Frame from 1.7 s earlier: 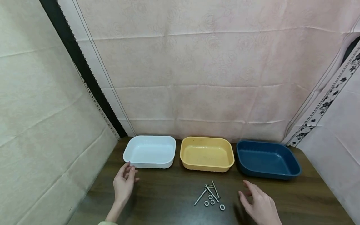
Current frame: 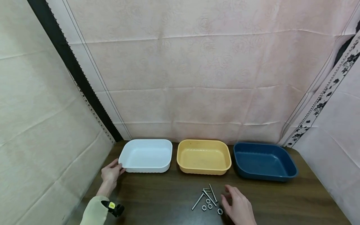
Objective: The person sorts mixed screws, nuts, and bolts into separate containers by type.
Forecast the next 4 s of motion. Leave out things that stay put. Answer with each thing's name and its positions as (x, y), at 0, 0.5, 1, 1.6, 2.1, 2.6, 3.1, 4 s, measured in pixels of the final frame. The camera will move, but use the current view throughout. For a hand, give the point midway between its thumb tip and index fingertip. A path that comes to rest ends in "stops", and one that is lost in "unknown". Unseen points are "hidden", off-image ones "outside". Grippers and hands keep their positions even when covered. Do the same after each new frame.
thin silver bolt: (213, 193) (213, 193) (213, 193) (213, 192) (213, 192) (214, 192) (215, 190) (201, 180)
right hand: (222, 192) (215, 191) (213, 191) (212, 192) (212, 193) (213, 194) (214, 192) (200, 181)

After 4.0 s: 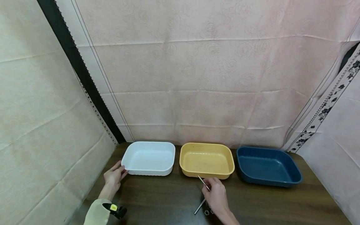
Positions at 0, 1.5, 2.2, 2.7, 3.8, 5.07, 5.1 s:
thin silver bolt: (204, 183) (163, 158) (158, 159) (153, 169) stops
right hand: (203, 185) (162, 159) (158, 159) (155, 160) (176, 163) (202, 179) (203, 179)

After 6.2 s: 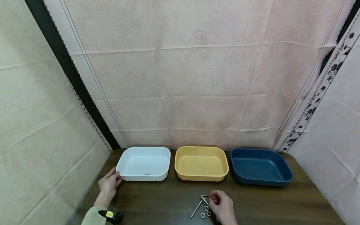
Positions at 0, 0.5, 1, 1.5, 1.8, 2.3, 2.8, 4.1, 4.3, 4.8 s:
silver hex-head bolt: (208, 206) (208, 206) (208, 206) (206, 204) (206, 204) (207, 203) (207, 202) (201, 190) (196, 187) (186, 180)
right hand: (208, 198) (208, 201) (206, 203) (206, 202) (205, 203) (205, 204) (206, 203) (199, 192) (194, 187) (184, 180)

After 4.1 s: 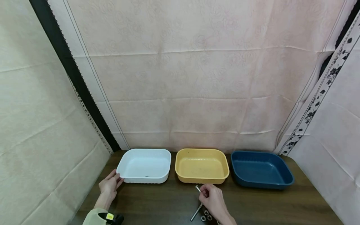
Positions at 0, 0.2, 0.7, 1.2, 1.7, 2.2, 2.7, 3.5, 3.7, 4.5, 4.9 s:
silver hex-head bolt: (201, 193) (196, 188) (186, 182) (176, 175) (165, 167) (157, 165) (155, 166) (154, 168) (154, 168) (154, 174) (156, 173)
right hand: (200, 194) (195, 189) (185, 182) (175, 175) (164, 168) (155, 166) (153, 168) (152, 170) (152, 170) (152, 168) (156, 166)

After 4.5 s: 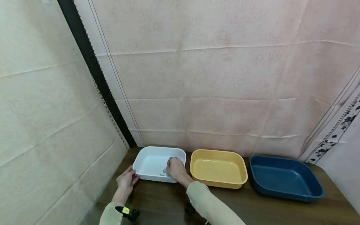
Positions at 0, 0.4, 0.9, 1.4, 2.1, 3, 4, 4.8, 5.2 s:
long silver bolt: (206, 222) (206, 222) (206, 222) (206, 222) (206, 222) (206, 222) (214, 219) stops
right hand: (166, 167) (171, 165) (180, 170) (193, 178) (204, 193) (209, 206) (209, 210) (208, 213) (208, 214)

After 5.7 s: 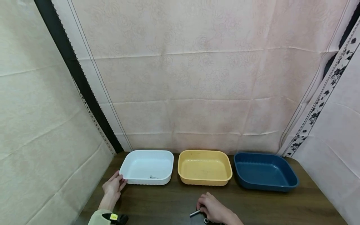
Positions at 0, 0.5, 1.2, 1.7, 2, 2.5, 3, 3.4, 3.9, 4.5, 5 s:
long silver bolt: (199, 211) (197, 203) (188, 189) (182, 185) (177, 181) (167, 174) (161, 171) (157, 170) (155, 171) stops
right hand: (198, 211) (197, 203) (189, 189) (183, 185) (177, 181) (168, 175) (162, 171) (159, 170) (156, 171) stops

